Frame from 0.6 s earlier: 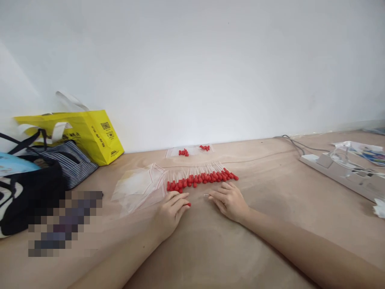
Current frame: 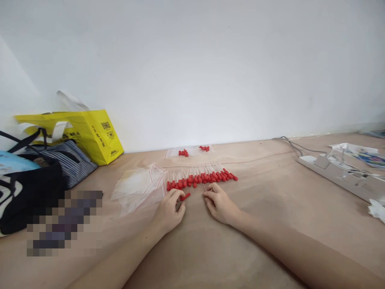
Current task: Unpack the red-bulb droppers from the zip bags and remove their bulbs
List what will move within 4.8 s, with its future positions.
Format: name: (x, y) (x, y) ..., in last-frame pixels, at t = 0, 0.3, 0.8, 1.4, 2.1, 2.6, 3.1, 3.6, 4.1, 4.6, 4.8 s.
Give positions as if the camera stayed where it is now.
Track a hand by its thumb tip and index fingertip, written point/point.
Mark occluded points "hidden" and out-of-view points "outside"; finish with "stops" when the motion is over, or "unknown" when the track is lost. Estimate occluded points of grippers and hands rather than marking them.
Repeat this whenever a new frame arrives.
red rubber bulb: (169, 186) (169, 186) (174, 188) (173, 192) (199, 200) (198, 200) (200, 204) (199, 205) (189, 202) (178, 197) (178, 197)
clear glass dropper tube: hidden hidden hidden (181, 184) (207, 198) (206, 201) (206, 204) (206, 205) (210, 201) (210, 188) (209, 190)
left hand: (182, 203)/(185, 199) (183, 199)/(184, 199) (182, 187)/(180, 182) (172, 196)/(176, 193) (194, 207)/(200, 200) (195, 201)/(203, 195) (194, 203)/(199, 203) (191, 205)/(198, 208) (182, 203)/(191, 205) (181, 200)/(176, 200) (183, 202)/(175, 204)
right hand: (208, 198)/(203, 201) (202, 205)/(202, 203) (212, 191)/(209, 192) (214, 191)/(210, 183) (209, 198)/(204, 197) (206, 200)/(200, 199) (208, 201)/(203, 205) (207, 202)/(205, 206) (211, 198)/(209, 200) (217, 193)/(208, 186) (216, 192)/(208, 191)

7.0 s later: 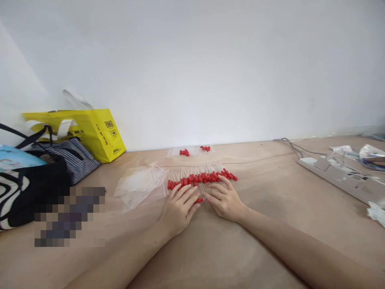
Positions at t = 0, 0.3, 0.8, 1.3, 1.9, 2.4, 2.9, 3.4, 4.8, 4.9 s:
red rubber bulb: (199, 201) (200, 201) (200, 203) (198, 204) (167, 191) (174, 196) stops
red rubber bulb: hidden hidden hidden hidden hidden (171, 184) (173, 184) (189, 190) (197, 201) (193, 200)
clear glass dropper tube: (206, 199) (206, 202) (207, 204) (206, 205) (210, 188) (206, 195) stops
clear glass dropper tube: hidden hidden hidden hidden hidden hidden hidden (201, 185) (204, 202) (211, 195)
left hand: (197, 204)/(201, 196) (196, 201)/(203, 196) (194, 204)/(199, 206) (190, 204)/(196, 206) (172, 193)/(169, 194) (173, 188)/(173, 190) (178, 184)/(177, 183) (185, 192)/(185, 188) (187, 199)/(193, 202) (182, 197)/(187, 200)
right hand: (210, 199)/(203, 198) (206, 199)/(201, 197) (206, 201)/(205, 204) (208, 200)/(207, 202) (216, 191)/(209, 191) (208, 194)/(204, 198) (214, 190)/(210, 194) (212, 194)/(207, 182) (208, 198)/(208, 201) (212, 195)/(211, 197)

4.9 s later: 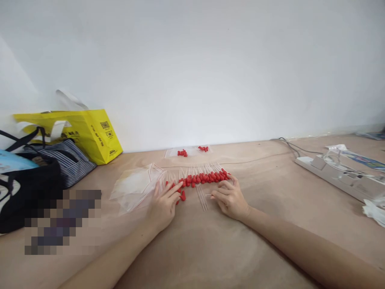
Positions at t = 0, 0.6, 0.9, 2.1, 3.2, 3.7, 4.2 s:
red rubber bulb: (191, 201) (163, 193) (164, 196) (167, 198) hidden hidden hidden
red rubber bulb: hidden (168, 186) (168, 186) (170, 186) (196, 200) (196, 203) (195, 204)
clear glass dropper tube: hidden hidden hidden (170, 172) (202, 201) stops
left hand: (180, 198)/(186, 201) (172, 192)/(163, 197) (175, 194)/(165, 199) (170, 177)/(165, 182) (194, 202)/(199, 196) (195, 203)/(195, 205) (192, 204)/(193, 207)
right hand: (210, 196)/(210, 198) (213, 193)/(205, 193) (207, 195)/(202, 197) (209, 193)/(203, 193) (203, 201)/(198, 198) (207, 199)/(203, 203) (206, 200)/(203, 204)

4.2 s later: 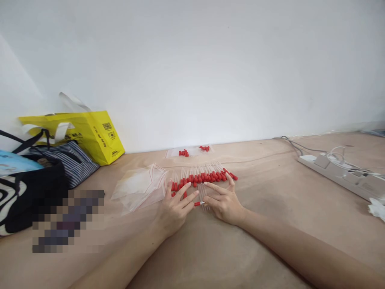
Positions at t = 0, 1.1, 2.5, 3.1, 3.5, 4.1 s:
red rubber bulb: (197, 204) (172, 191) hidden hidden hidden hidden
red rubber bulb: hidden hidden (181, 190) (198, 202) (198, 201) (197, 205)
clear glass dropper tube: (204, 204) (206, 195) (208, 200) hidden hidden hidden
clear glass dropper tube: hidden hidden (192, 179) (207, 199) (205, 202) (204, 206)
left hand: (194, 204)/(195, 206) (178, 189)/(173, 192) (186, 186)/(181, 195) (198, 204)/(201, 197) (198, 202)/(201, 197) (195, 205)/(197, 209)
right hand: (208, 200)/(205, 204) (211, 194)/(206, 193) (210, 194)/(206, 180) (209, 200)/(204, 200) (207, 199)/(201, 199) (207, 203)/(200, 204)

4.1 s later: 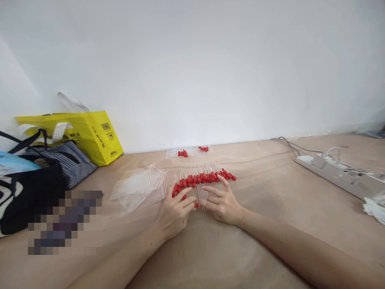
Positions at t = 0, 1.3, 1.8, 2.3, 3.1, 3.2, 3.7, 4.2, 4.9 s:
red rubber bulb: (196, 206) (173, 191) (173, 191) (173, 191) hidden hidden hidden hidden hidden
red rubber bulb: hidden (176, 186) hidden hidden (195, 198) (195, 198) (197, 200) (197, 202) (169, 190)
clear glass dropper tube: (203, 206) (209, 198) (209, 198) (209, 198) hidden hidden hidden hidden hidden
clear glass dropper tube: hidden (175, 175) hidden hidden (204, 196) (204, 197) (203, 200) (203, 202) (209, 188)
left hand: (194, 205)/(196, 209) (174, 177)/(169, 186) unknown
right hand: (206, 203)/(199, 204) (212, 192)/(206, 194) (213, 191)/(208, 191) (215, 190)/(210, 190) (208, 195)/(208, 198) (208, 195)/(208, 197) (208, 196)/(204, 198) (207, 199)/(205, 201) (215, 190)/(210, 187)

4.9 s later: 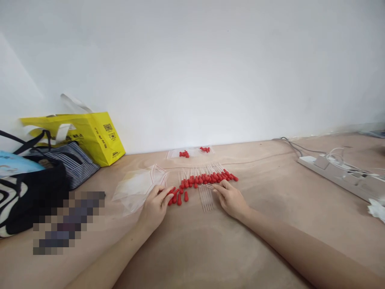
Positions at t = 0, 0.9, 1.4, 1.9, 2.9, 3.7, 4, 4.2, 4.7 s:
red rubber bulb: hidden hidden (181, 185) (178, 184) (201, 200) (199, 204) (174, 193) (165, 187) (168, 192)
clear glass dropper tube: (211, 189) (212, 200) (212, 200) hidden hidden hidden hidden hidden hidden
clear glass dropper tube: hidden hidden (182, 174) (177, 172) (209, 199) (206, 204) (211, 189) (214, 188) (213, 198)
left hand: (170, 194)/(173, 189) (188, 189)/(188, 187) (179, 178)/(176, 179) (176, 170)/(173, 169) (203, 201)/(204, 195) (194, 204)/(200, 203) (180, 194)/(182, 191) (170, 186)/(167, 184) (169, 184)/(167, 190)
right hand: (217, 191)/(212, 188) (214, 194)/(209, 195) (217, 193)/(212, 193) (217, 195)/(212, 193) (212, 195)/(208, 196) (210, 199)/(209, 201) (215, 194)/(210, 191) (222, 192)/(214, 188) (217, 195)/(210, 195)

